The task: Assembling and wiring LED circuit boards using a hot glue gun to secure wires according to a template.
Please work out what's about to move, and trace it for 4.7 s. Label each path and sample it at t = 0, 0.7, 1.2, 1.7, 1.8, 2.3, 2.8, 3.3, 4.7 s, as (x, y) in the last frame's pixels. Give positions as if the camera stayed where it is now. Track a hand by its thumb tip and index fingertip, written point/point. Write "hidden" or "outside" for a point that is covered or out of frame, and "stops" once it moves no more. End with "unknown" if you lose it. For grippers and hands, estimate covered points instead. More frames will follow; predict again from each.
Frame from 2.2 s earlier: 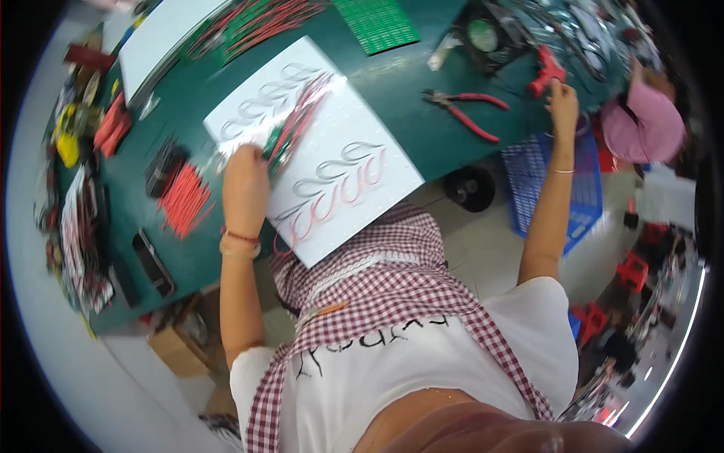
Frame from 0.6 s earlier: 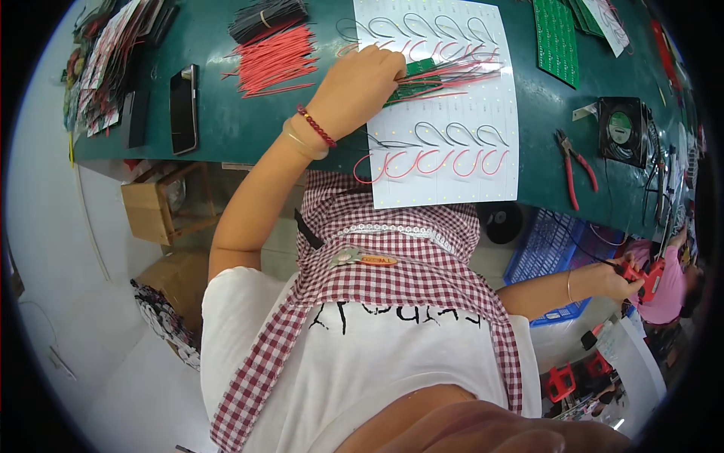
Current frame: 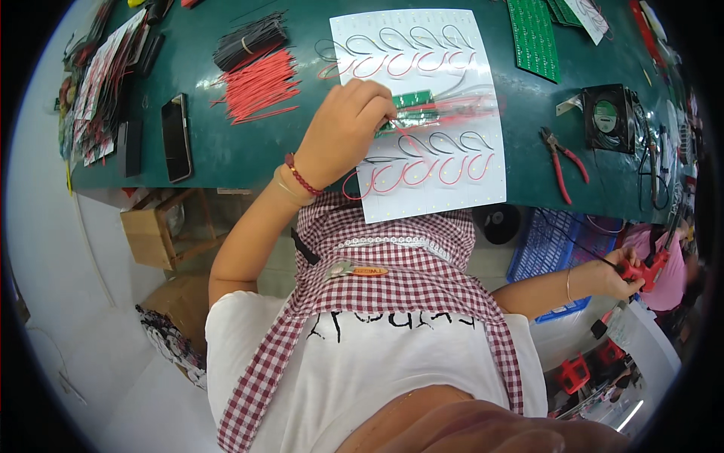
red soldering gun: (650, 271) (657, 270) (665, 267) (661, 263) (661, 261) (662, 254) (656, 259) (660, 228) (632, 149)
green circuit board strip with red and black wires: (412, 111) (377, 112) (359, 95) (375, 88) (372, 87) (379, 90) (378, 85) (371, 86) (353, 88)
left hand: (379, 115)/(386, 113) (354, 80)/(360, 81) (313, 69)/(314, 65) (348, 77)/(346, 71) (342, 70)/(344, 65) (354, 49)/(358, 51) (356, 48)/(361, 46) (354, 45)/(358, 44) (333, 44)/(335, 41)
right hand: (642, 282)/(643, 271) (644, 292)/(655, 260) (649, 284)/(655, 258) (652, 277)/(660, 237) (650, 272)/(659, 236) (643, 246)/(659, 226) (646, 241)/(656, 229) (649, 216)/(652, 195) (623, 163)/(605, 126)

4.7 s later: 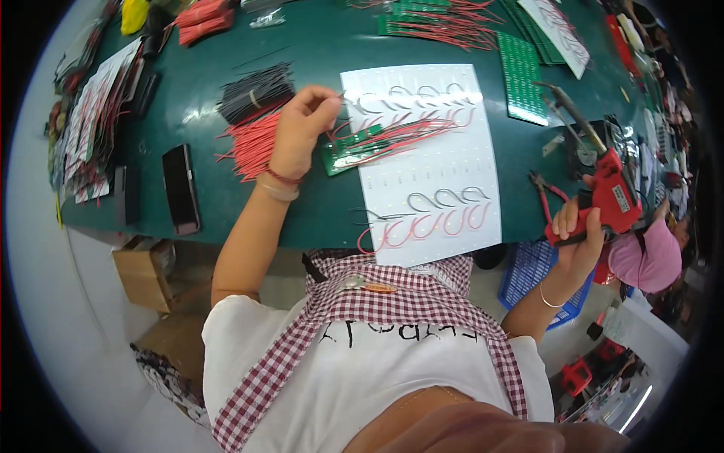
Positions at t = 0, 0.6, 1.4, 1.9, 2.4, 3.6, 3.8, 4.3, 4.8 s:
red soldering gun: (611, 193) (472, 160) (458, 161) (457, 161) (458, 162) (473, 164) (467, 164) (458, 163) (465, 163)
green circuit board strip with red and black wires: (356, 148) (348, 170) (351, 171) (352, 172) (352, 172) (354, 164) stops
left hand: (337, 103)/(337, 99) (343, 120)/(339, 120) stops
right hand: (601, 207)/(587, 172) (457, 186)/(447, 171) (438, 188)/(438, 181) (436, 191)/(437, 187) (439, 188)/(437, 177) (451, 190)/(447, 176) (446, 192)/(443, 178) (438, 191)/(437, 183) (445, 191)/(441, 179)

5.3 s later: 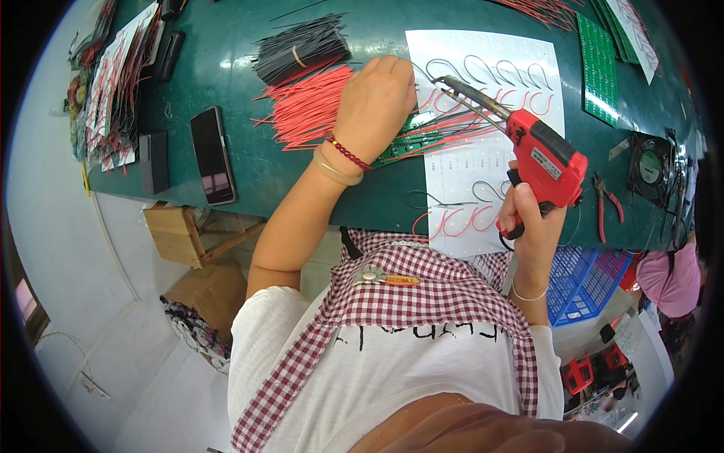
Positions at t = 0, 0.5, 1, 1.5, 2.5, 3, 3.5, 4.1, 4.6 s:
red soldering gun: (545, 157) (530, 155) (550, 158) (589, 169) (637, 203) (636, 191) (605, 155) stops
green circuit board strip with red and black wires: (413, 137) (413, 137) (413, 136) (403, 142) (454, 151) (467, 154) (459, 155) stops
left hand: (406, 86)/(404, 82) (411, 87)/(407, 83) (411, 86)/(408, 84) (386, 87)/(386, 80) (427, 158)/(438, 155) (456, 149)/(458, 144) (462, 141)/(452, 133) (458, 129)/(456, 122) (460, 135)/(459, 127)
right hand: (519, 185)/(514, 165) (501, 185)/(502, 179) (523, 184)/(519, 163) (567, 186)/(553, 166) (621, 212)/(609, 184) (624, 201)/(610, 172) (600, 167)/(586, 154) stops

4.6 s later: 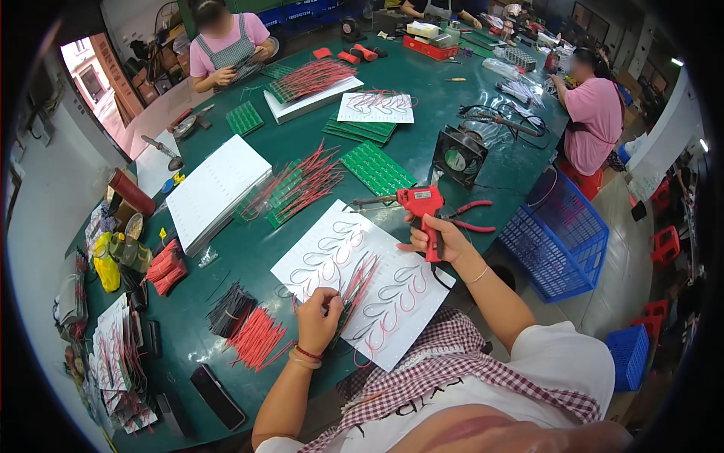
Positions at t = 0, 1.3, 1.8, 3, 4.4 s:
green circuit board strip with red and black wires: (345, 306) (341, 301) (345, 300) (345, 297) (339, 283)

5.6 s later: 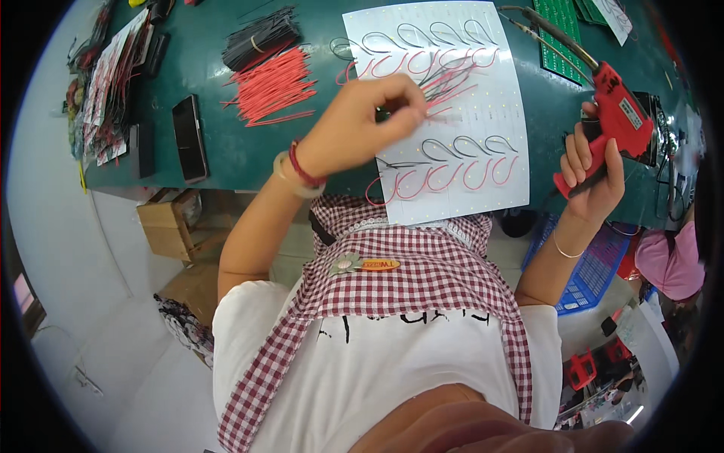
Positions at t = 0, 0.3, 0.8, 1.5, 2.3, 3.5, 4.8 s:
red soldering gun: (620, 113) (612, 75) (537, 66) (511, 94) (514, 97) (508, 103) (520, 102)
green circuit board strip with red and black wires: (421, 96) (456, 143) (389, 120) (374, 112) stops
left hand: (422, 125)/(420, 122) (439, 151)/(439, 150) (389, 66)/(387, 66) (377, 59)/(372, 61) (377, 58)/(373, 58) (387, 61)/(381, 60) (386, 60)/(383, 59)
right hand: (615, 140)/(584, 102) (606, 101)/(573, 68) (525, 90)/(503, 73) (493, 120)/(483, 109) (496, 125)/(488, 114) (487, 133)/(484, 129) (495, 130)/(491, 118)

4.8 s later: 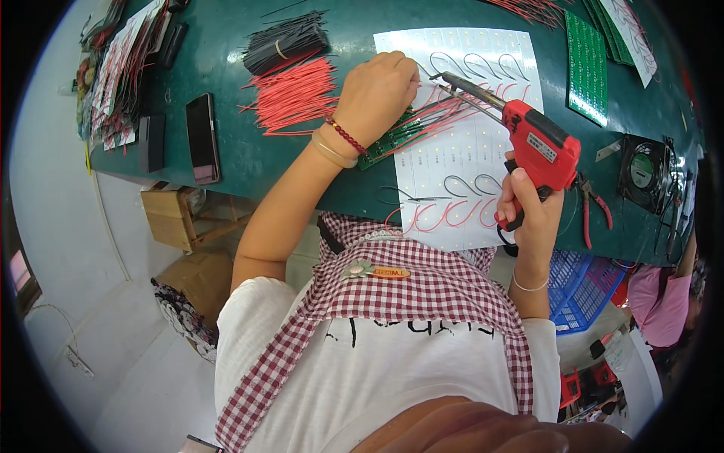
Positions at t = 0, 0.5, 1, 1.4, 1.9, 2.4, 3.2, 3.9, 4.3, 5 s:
red soldering gun: (541, 144) (564, 150) (611, 163) (576, 162) (595, 157) (597, 170) (553, 96) (552, 139) stops
green circuit board strip with red and black wires: (394, 137) (389, 137) (410, 129) (404, 120) (426, 116) (464, 153) (416, 142) (430, 118) stops
left hand: (413, 82)/(410, 79) (409, 82)/(407, 78) (397, 123)/(393, 118) (389, 124)/(391, 119) (412, 124)/(419, 120) (459, 149)/(454, 148) (443, 76)/(439, 77) (433, 74)/(428, 75) stops
right hand: (514, 170)/(511, 155) (538, 172)/(530, 156) (596, 173)/(581, 157) (562, 169)/(548, 157) (581, 164)/(569, 152) (584, 176)/(571, 160) (536, 108)/(517, 92) (532, 161)/(524, 153) (525, 162)/(525, 166) (527, 165)/(525, 152)

